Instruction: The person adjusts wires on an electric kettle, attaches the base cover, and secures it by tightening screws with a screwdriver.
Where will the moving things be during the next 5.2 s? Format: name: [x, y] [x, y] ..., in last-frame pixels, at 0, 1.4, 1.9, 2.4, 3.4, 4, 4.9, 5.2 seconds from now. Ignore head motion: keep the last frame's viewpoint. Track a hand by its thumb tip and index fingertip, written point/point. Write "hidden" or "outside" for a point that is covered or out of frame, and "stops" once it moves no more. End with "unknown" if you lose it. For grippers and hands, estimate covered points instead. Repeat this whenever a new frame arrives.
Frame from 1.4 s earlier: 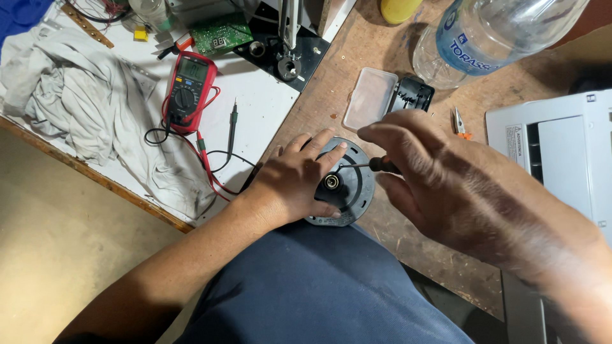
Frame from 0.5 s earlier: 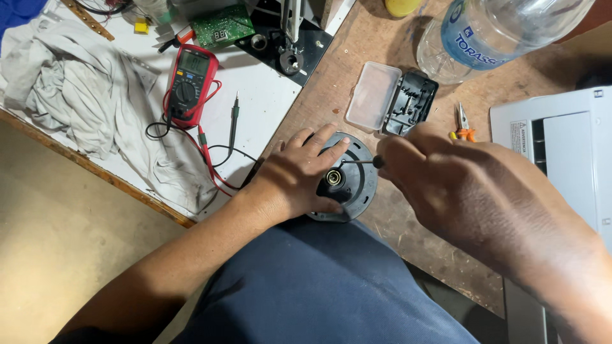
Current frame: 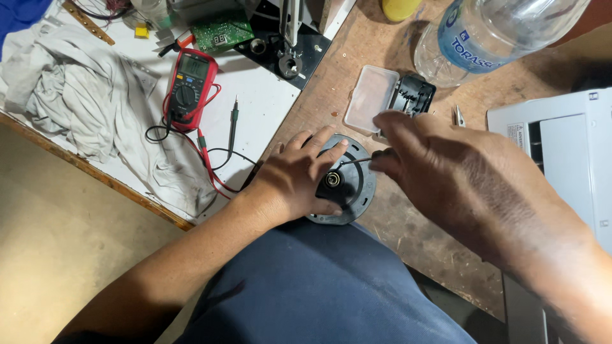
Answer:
long screwdriver with black and orange handle: [379, 157] [383, 158] [381, 166] [378, 160] [409, 186] stops
left hand: [338, 215]/[346, 141] [338, 213]/[346, 144] [340, 213]/[346, 140] [340, 212]/[345, 139] [337, 205]/[334, 142] [332, 208]/[339, 149] [328, 204]/[336, 147] [327, 203]/[334, 147]
right hand: [375, 171]/[397, 146] [380, 174]/[385, 127] [386, 173]/[386, 158] [375, 146]/[405, 149] [403, 194]/[416, 193] [422, 169]/[428, 171] [330, 190]/[327, 184] [329, 192]/[329, 185]

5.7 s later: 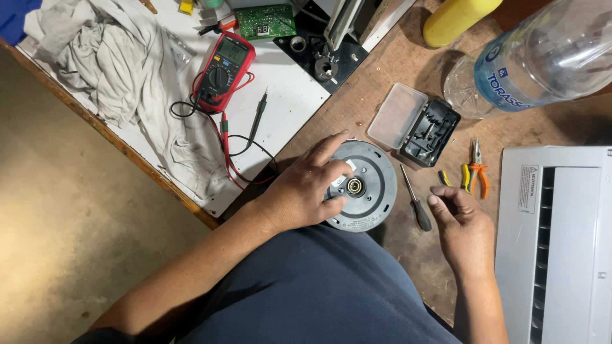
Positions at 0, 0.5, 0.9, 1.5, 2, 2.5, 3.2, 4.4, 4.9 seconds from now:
long screwdriver with black and orange handle: [415, 202] [416, 199] [448, 211] [402, 232] [396, 228] [397, 207] [408, 189] [411, 187] [388, 207]
left hand: [341, 199]/[348, 174] [340, 199]/[337, 192] [340, 191]/[341, 184] [338, 189]/[341, 188] [337, 189]/[342, 188] [338, 187]/[347, 190] [346, 186]/[359, 182] [359, 193]/[361, 192] [350, 192]/[352, 195]
right hand: [429, 198]/[433, 192] [420, 227]/[433, 223] [464, 229]/[475, 224] [422, 269]/[452, 251] [412, 263]/[437, 245] [403, 213]/[424, 199] [386, 179]/[453, 210] [408, 195]/[442, 181] [373, 222]/[436, 252]

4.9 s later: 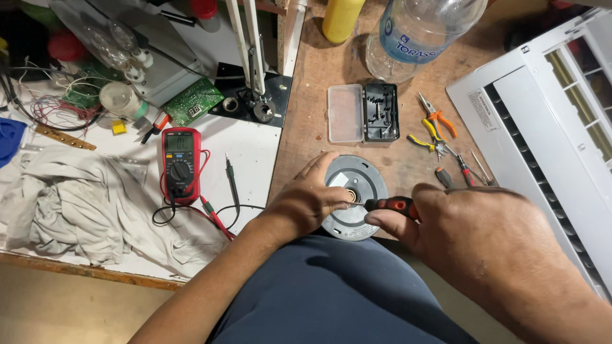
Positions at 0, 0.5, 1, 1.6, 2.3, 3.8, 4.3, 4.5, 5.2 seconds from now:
stainless steel electric kettle with black base: [349, 198] [349, 201] [350, 201] [349, 205] [342, 200] stops
long screwdriver with black and orange handle: [382, 205] [378, 211] [379, 210] [375, 220] [367, 210] [376, 211] [378, 212] [379, 212] [358, 218]
left hand: [345, 206]/[348, 208] [331, 183]/[344, 159] [330, 188]/[343, 166] [328, 193]/[340, 171] [348, 214]/[349, 212] [340, 216]/[339, 208] [333, 211]/[339, 204] [335, 212]/[339, 211] [340, 209]/[340, 214]
right hand: [377, 226]/[440, 220] [386, 242]/[394, 205] [401, 238]/[399, 193] [389, 240]/[415, 221] [365, 230]/[417, 212] [347, 224]/[399, 218] [397, 241]/[349, 207] [354, 220]/[402, 219] [346, 232]/[403, 222]

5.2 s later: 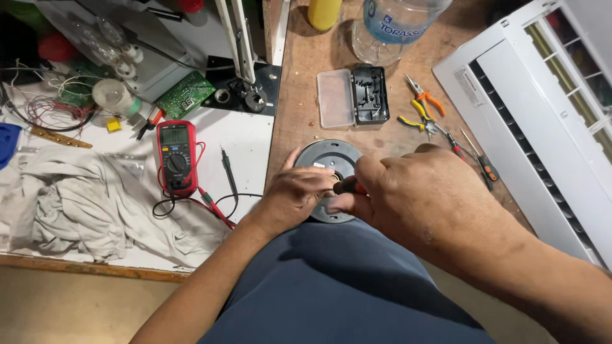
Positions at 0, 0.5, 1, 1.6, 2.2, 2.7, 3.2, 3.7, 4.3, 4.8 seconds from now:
stainless steel electric kettle with black base: [332, 181] [331, 182] [333, 180] [318, 174] [322, 181] [317, 179] [293, 185] [293, 190] [304, 193] [318, 187]
long screwdriver with black and orange handle: [345, 186] [344, 185] [343, 182] [422, 136] [395, 164] [400, 157] stops
left hand: [331, 188]/[331, 192] [331, 188]/[331, 191] [334, 189]/[338, 188] [296, 179]/[306, 146] [301, 172]/[298, 145] [286, 169]/[284, 143] [293, 181]/[234, 159] [313, 203]/[248, 153] [333, 214]/[263, 158] [331, 205]/[276, 159]
right hand: [335, 202]/[388, 189] [334, 198]/[372, 173] [335, 191]/[381, 188] [461, 157]/[455, 152] [399, 182]/[408, 177] [350, 196]/[340, 148] [321, 193]/[308, 144] [317, 207]/[300, 150] [334, 208]/[314, 156] [345, 190]/[330, 151]

